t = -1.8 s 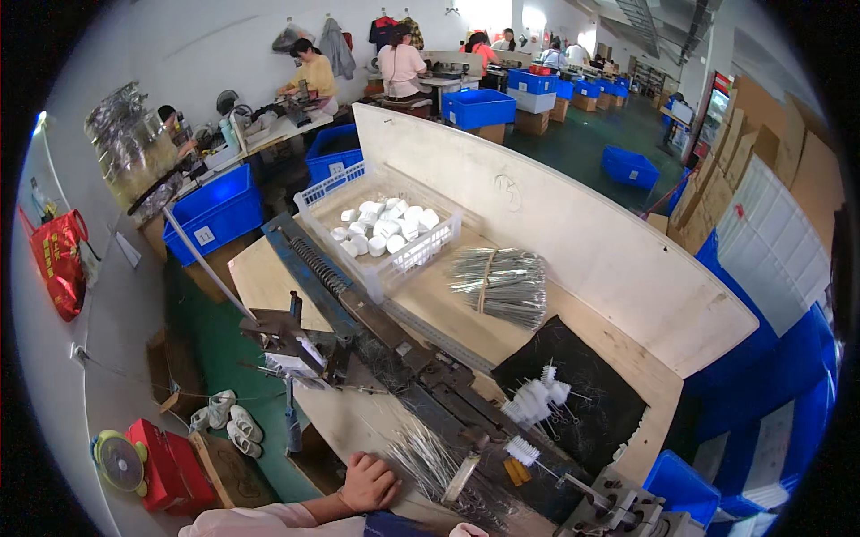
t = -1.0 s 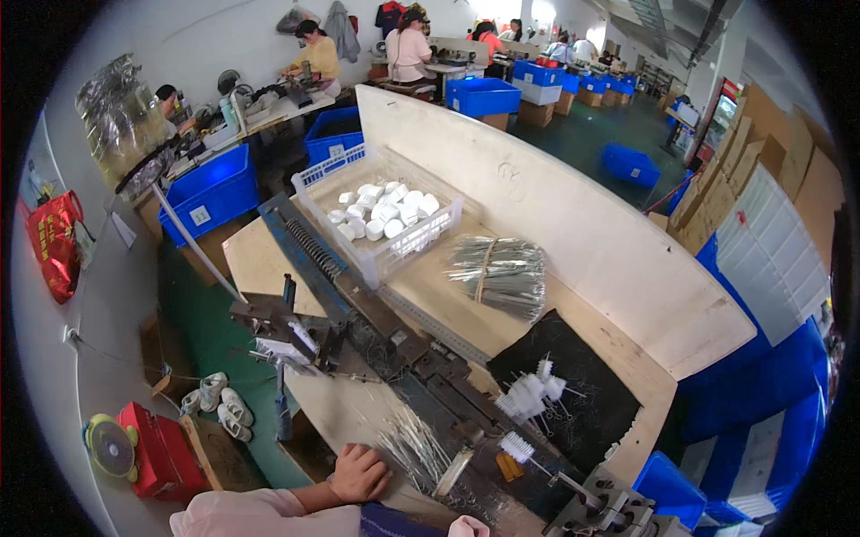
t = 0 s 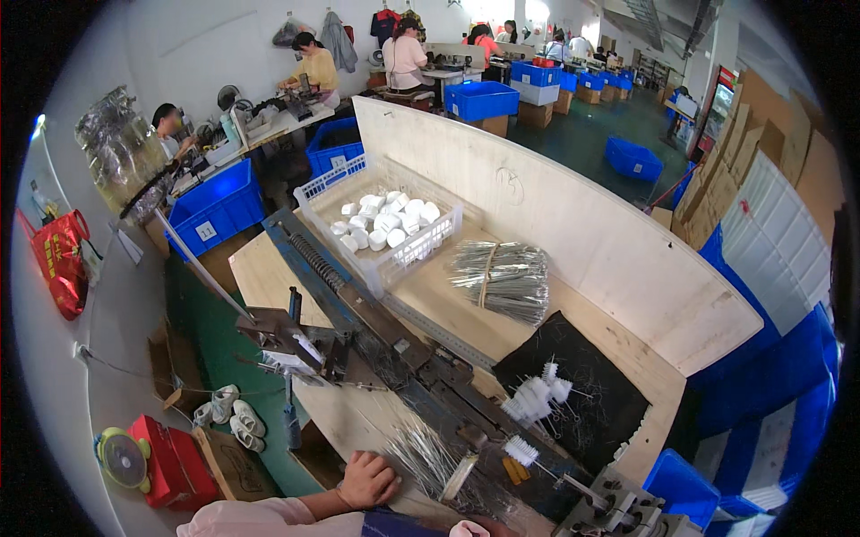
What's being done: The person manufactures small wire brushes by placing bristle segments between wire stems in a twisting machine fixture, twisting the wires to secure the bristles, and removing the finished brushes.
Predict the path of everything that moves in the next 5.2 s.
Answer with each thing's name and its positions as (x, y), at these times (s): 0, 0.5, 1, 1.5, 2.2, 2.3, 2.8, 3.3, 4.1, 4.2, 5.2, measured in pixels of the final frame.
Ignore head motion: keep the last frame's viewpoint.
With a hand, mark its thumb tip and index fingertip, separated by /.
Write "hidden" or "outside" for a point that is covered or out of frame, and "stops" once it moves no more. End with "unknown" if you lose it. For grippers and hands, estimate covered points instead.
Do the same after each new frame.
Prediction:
flat metal comb plate: hidden hidden hidden hidden (589, 478) (587, 465) (524, 493) (559, 468) (509, 430) (515, 431) (512, 490)
metal clamp lever: (460, 477) (460, 477) (460, 477) (460, 477) (460, 477) (460, 477) (395, 422) (392, 414) (460, 454) (466, 451) (453, 462)
blue-handled lever: (292, 418) (286, 416) (279, 414) (273, 410) stops
left hand: (397, 481)/(389, 477) (323, 439)/(314, 423) (296, 349)/(249, 329) (268, 412)/(234, 377) (424, 473)/(427, 479) (432, 465)/(435, 471) (341, 412)/(358, 418) (531, 466)/(514, 466) (473, 463)/(472, 446) (479, 467)/(468, 441) (534, 463)/(530, 484)
right hand: (477, 520)/(472, 524) (454, 522)/(466, 514) (538, 534)/outside (555, 524)/(562, 526) (576, 486)/(571, 462) (593, 472)/(591, 449) (539, 495)/(539, 479) (551, 475)/(562, 465) (516, 431)/(515, 424) (519, 431)/(517, 424) (524, 463)/(534, 456)

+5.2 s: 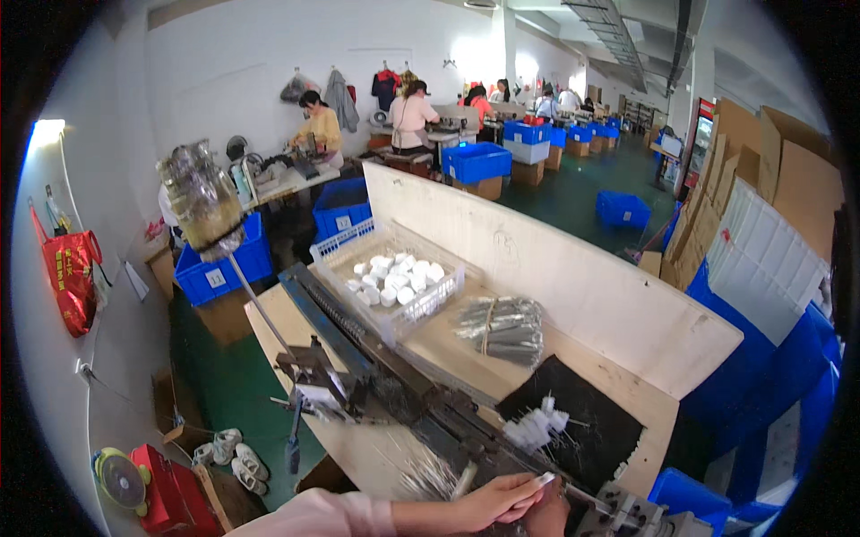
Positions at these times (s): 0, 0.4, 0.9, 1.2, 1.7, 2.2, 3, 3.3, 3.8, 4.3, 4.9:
yellow grooved block: hidden hidden hidden (564, 438) (554, 447) (539, 458) (517, 457) stops
flat metal comb plate: (520, 509) (520, 528) hidden hidden hidden (567, 436) (528, 452) (529, 453) (547, 443) (525, 451) (530, 450)
white brush bristles: (546, 478) (546, 468) (528, 457) (538, 462) (535, 458) (527, 452) (518, 457) stops
left hand: (539, 480)/(537, 500) (542, 469)/(539, 489) (527, 460)/(530, 475) (535, 460)/(536, 478) (536, 462)/(538, 478) (523, 456)/(533, 472) (486, 436)/(534, 448) (488, 431)/(537, 447) (477, 430)/(528, 444) (473, 430)/(528, 445) (474, 430)/(522, 449)
right hand: (529, 489)/(538, 483) (533, 534)/(537, 524) (547, 454)/(547, 442) (574, 435)/(577, 433) (562, 446)/(563, 434) (549, 452)/(542, 445) (543, 462)/(543, 453) (547, 463)/(546, 453) (552, 461)/(558, 448) (544, 457)/(541, 449) (538, 483)/(544, 452)

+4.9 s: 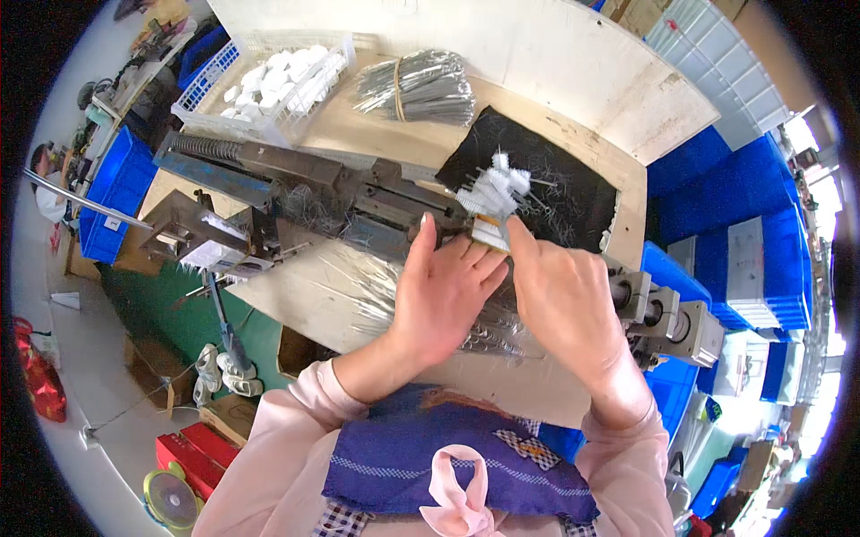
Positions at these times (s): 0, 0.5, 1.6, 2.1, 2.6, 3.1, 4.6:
yellow grooved block: (489, 236) (507, 259) (508, 270) (508, 270) hidden hidden (612, 262)
flat metal comb plate: (505, 226) (502, 366) (520, 324) (532, 272) (559, 265) (498, 233) hidden
metal clamp lever: (438, 291) (438, 291) (438, 291) (399, 252) (358, 259) stops
white brush bristles: (489, 235) (504, 240) (504, 240) (506, 242) hidden hidden hidden
left hand: (419, 215)/(494, 226) (499, 263)/(499, 265) (495, 366)/(499, 357) (352, 244)/(384, 264) (537, 270)/(526, 276) (455, 291)/(457, 277) (503, 244)/(512, 265)
right hand: (530, 272)/(526, 226) (513, 361)/(511, 347) (551, 312)/(545, 308) (551, 273)/(538, 254) (558, 274)/(566, 262) (487, 237)/(488, 225) (629, 261)/(628, 252)

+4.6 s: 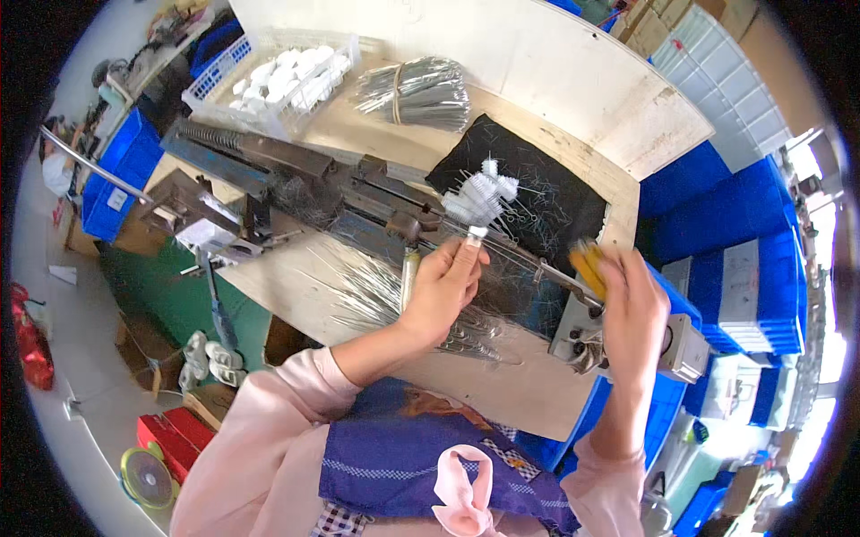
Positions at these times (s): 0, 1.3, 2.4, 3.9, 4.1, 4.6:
yellow grooved block: (589, 268) (469, 241) (473, 236) (476, 276) (468, 289) (468, 289)
flat metal comb plate: hidden (474, 230) (487, 232) hidden (446, 352) (492, 356)
blue-handled lever: (219, 315) (219, 315) (219, 315) (219, 315) (219, 315) (211, 283)
left hand: (481, 246)/(490, 268) (421, 219)/(486, 226) (415, 215)/(480, 220) (473, 309)/(491, 295) (313, 322)/(295, 276) (263, 309)/(224, 275)
right hand: (605, 268)/(604, 259) (496, 237)/(492, 229) (508, 244)/(505, 233) (465, 359)/(466, 349) (456, 356)/(458, 347) (485, 365)/(487, 347)

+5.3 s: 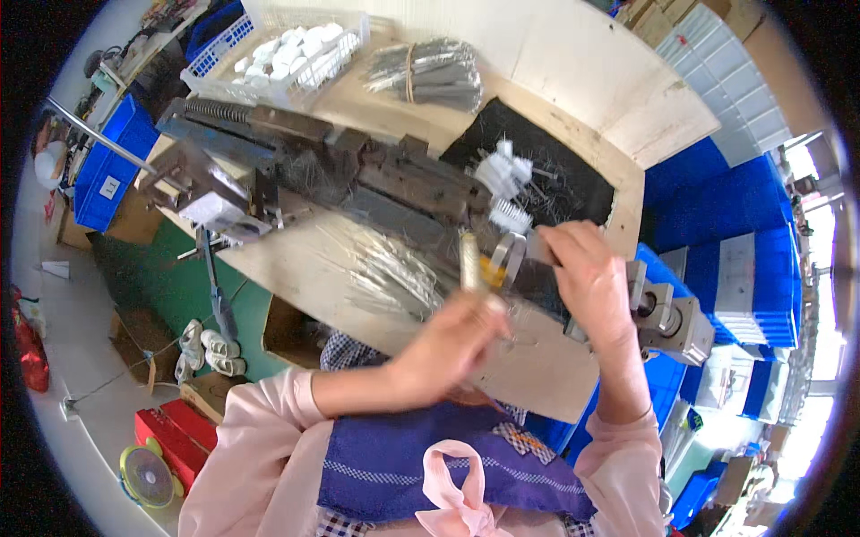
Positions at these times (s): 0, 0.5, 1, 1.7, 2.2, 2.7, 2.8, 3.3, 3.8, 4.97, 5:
yellow grooved block: (492, 273) (492, 273) (492, 273) (492, 273) (505, 261) (572, 348) (584, 326) (508, 218) (498, 217) stops
flat metal comb plate: (540, 248) (534, 235) (526, 220) (488, 213) hidden hidden hidden (535, 194) (545, 192) (522, 213) (515, 211)
metal clamp lever: (470, 266) (364, 224) (364, 224) (434, 254) (444, 262) stops
white brush bristles: (509, 217) (523, 165) hidden hidden hidden hidden hidden hidden hidden hidden hidden
white brush bristles: hidden hidden hidden hidden hidden (543, 239) (523, 221) (505, 211) (499, 218) (496, 210) (494, 209)
folded wire stem: (511, 268) (523, 297) (502, 205) (528, 223) (546, 236) stops
left hand: (488, 297)/(494, 315) (501, 317)/(499, 313) (462, 211)/(473, 201) (451, 270)/(445, 242) (300, 215)/(316, 226) (548, 249)/(545, 273) (527, 235)/(530, 257) (494, 218)/(507, 243) (451, 186)/(526, 210) (429, 192)/(504, 202) (429, 193)/(503, 202)
right hand: (561, 257)/(549, 232) (562, 192)/(565, 195) (517, 221)/(514, 208) (498, 213)/(492, 203) (514, 265)/(521, 253) (581, 338)/(589, 332) (596, 322)/(597, 310) (525, 213)/(515, 202) (541, 221)/(548, 186) (544, 228)/(541, 200) (536, 235)/(534, 203)

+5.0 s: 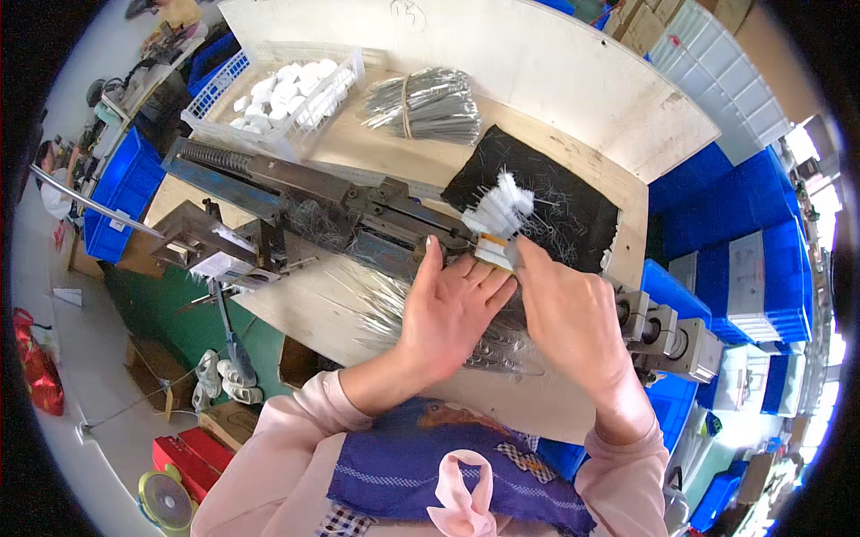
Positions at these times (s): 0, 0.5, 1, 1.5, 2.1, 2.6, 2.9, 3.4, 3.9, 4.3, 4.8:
yellow grooved block: (494, 252) (507, 271) (508, 298) (508, 298) (508, 298) (508, 298) (508, 298) (508, 298) (503, 297) (537, 357) (570, 244)
flat metal comb plate: (513, 254) (511, 330) (508, 378) (575, 349) (538, 289) (537, 282) (537, 277) (502, 253) hidden hidden hidden
metal clamp lever: (444, 313) (444, 313) (444, 313) (444, 313) (473, 302) (362, 271) (362, 271) (399, 284) (439, 305) stops
white brush bristles: (493, 252) (511, 260) (511, 260) (511, 260) (508, 259) (517, 199) hidden hidden hidden hidden hidden
white brush bristles: hidden hidden hidden hidden hidden hidden hidden hidden (291, 267) (338, 274) (504, 256)
folded wire stem: hidden hidden hidden hidden (511, 303) (546, 308) (525, 252) (528, 258) stops
left hand: (429, 239)/(503, 242) (480, 260)/(503, 261) (302, 339)/(274, 294) (367, 358)/(330, 308) (489, 333)/(499, 361) (529, 329)/(523, 323) (495, 275)/(498, 269) (428, 264)/(467, 279) (297, 269)/(322, 282) (349, 287)/(364, 295) (505, 261)/(515, 282)
right hand: (535, 276)/(531, 244) (535, 343)/(535, 324) (506, 380)/(507, 368) (595, 343)/(594, 342) (558, 289)/(544, 267) (556, 231)/(561, 218) (537, 277)/(533, 268) (496, 257)/(498, 247) (507, 311)/(509, 290) (549, 338)/(560, 334) (591, 254)/(586, 242)

